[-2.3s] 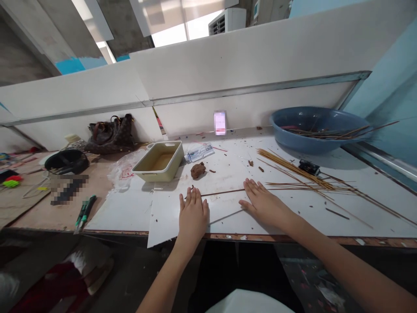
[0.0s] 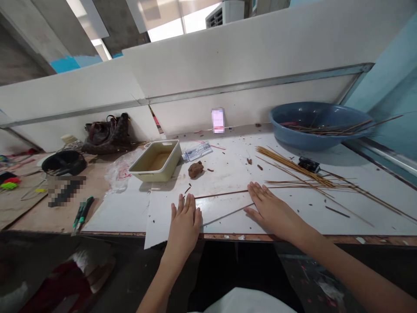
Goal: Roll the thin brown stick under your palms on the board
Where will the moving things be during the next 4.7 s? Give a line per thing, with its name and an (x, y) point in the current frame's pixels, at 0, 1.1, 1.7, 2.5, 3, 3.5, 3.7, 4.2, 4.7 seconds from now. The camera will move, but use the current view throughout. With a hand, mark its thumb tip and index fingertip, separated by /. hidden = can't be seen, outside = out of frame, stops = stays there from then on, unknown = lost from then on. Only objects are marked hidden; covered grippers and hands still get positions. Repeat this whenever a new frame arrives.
left hand: (197, 209)/(194, 195) (221, 211)/(224, 195) (222, 219)/(224, 201) (220, 207)/(217, 194) (218, 208)/(216, 194) (217, 206)/(214, 194) (216, 216)/(215, 200) (216, 216)/(214, 200) (211, 215)/(212, 199)
right hand: (244, 209)/(246, 185) (246, 213)/(247, 187) (224, 222)/(227, 197) (223, 211)/(228, 189) (224, 211)/(229, 190) (226, 210)/(231, 189) (230, 220)/(232, 195) stops

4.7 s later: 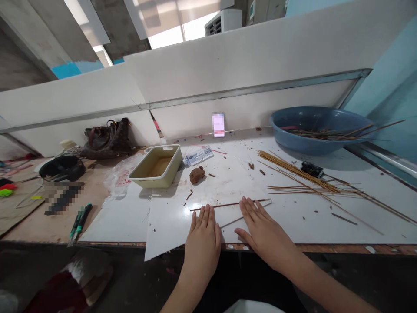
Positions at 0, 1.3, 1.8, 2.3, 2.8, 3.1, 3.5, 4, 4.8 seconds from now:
thin brown stick: (230, 204) (227, 195) (226, 196) (227, 196) (227, 196) (229, 198) (228, 199) (227, 197) (226, 195)
left hand: (215, 222)/(214, 205) (215, 205)/(209, 193) (214, 206)/(209, 193) (214, 206)/(207, 194) (213, 206)/(206, 194) (213, 213)/(206, 199) (213, 212)/(206, 198) (212, 211)/(205, 196) (212, 205)/(204, 194)
right hand: (235, 226)/(238, 199) (231, 208)/(238, 188) (234, 207)/(237, 187) (237, 209)/(239, 189) (238, 208)/(240, 187) (241, 215)/(243, 191) (242, 213)/(244, 191) (243, 211)/(243, 189) (242, 206)/(244, 186)

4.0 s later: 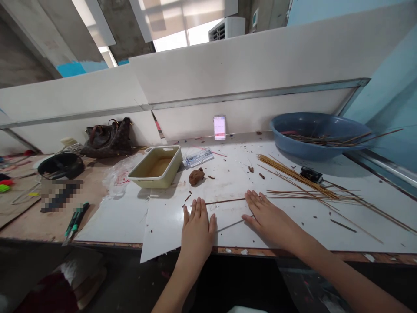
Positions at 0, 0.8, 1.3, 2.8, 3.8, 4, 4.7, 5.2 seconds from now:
left hand: (211, 214)/(204, 199) (211, 208)/(203, 196) (209, 207)/(202, 195) (221, 224)/(221, 206) (218, 222)/(216, 203) (217, 210)/(214, 196) (216, 218)/(214, 201) (217, 216)/(212, 200)
right hand: (242, 215)/(242, 192) (241, 210)/(243, 190) (243, 209)/(245, 191) (226, 231)/(228, 204) (228, 227)/(231, 202) (226, 214)/(230, 193) (228, 221)/(231, 197) (228, 219)/(232, 196)

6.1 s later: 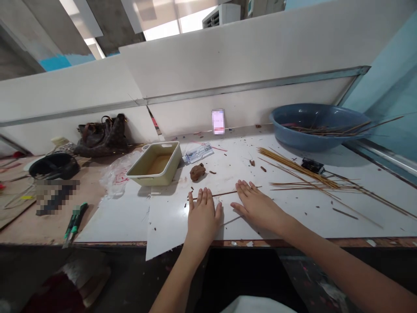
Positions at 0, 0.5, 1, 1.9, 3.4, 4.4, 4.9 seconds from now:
left hand: (218, 204)/(211, 192) (215, 204)/(210, 192) (215, 205)/(209, 192) (215, 201)/(206, 190) (212, 203)/(205, 192) (212, 207)/(206, 194) (210, 213)/(206, 198)
right hand: (231, 206)/(236, 187) (231, 205)/(236, 186) (231, 208)/(236, 185) (233, 202)/(237, 183) (239, 205)/(240, 185) (240, 207)/(242, 187) (243, 211)/(244, 189)

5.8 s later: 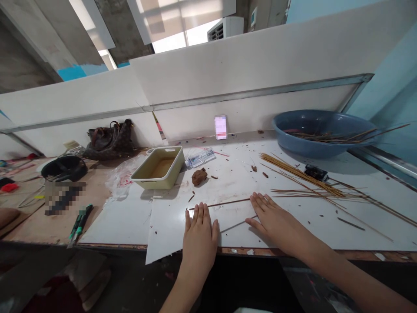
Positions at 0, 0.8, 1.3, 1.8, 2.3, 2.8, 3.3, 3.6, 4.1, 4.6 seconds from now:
left hand: (213, 218)/(207, 203) (212, 208)/(204, 196) (210, 208)/(203, 195) (210, 208)/(203, 196) (218, 227)/(214, 209) (230, 223)/(226, 204) (229, 223)/(225, 205) (227, 213)/(222, 198) (225, 212)/(219, 199) (223, 214)/(217, 199)
right hand: (245, 217)/(248, 196) (243, 208)/(244, 187) (245, 209)/(248, 189) (245, 209)/(246, 188) (250, 235)/(248, 206) (231, 232)/(231, 204) (232, 231)/(233, 205) (230, 218)/(231, 197) (232, 217)/(234, 196) (234, 215)/(234, 196)

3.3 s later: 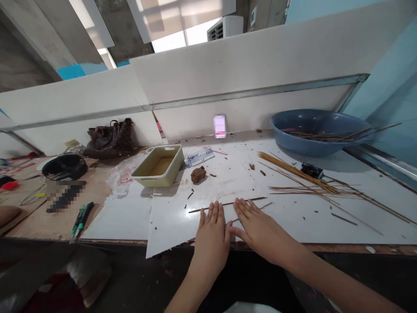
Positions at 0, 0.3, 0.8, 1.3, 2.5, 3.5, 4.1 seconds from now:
left hand: (227, 219)/(223, 202) (225, 210)/(221, 195) (223, 209)/(218, 196) (222, 211)/(215, 197) (218, 224)/(213, 205) (215, 219)/(209, 204) (212, 219)/(208, 203)
right hand: (229, 226)/(231, 202) (228, 214)/(229, 194) (230, 213)/(233, 193) (232, 211)/(232, 193) (242, 224)/(242, 201) (243, 218)/(243, 197) (244, 214)/(244, 196)

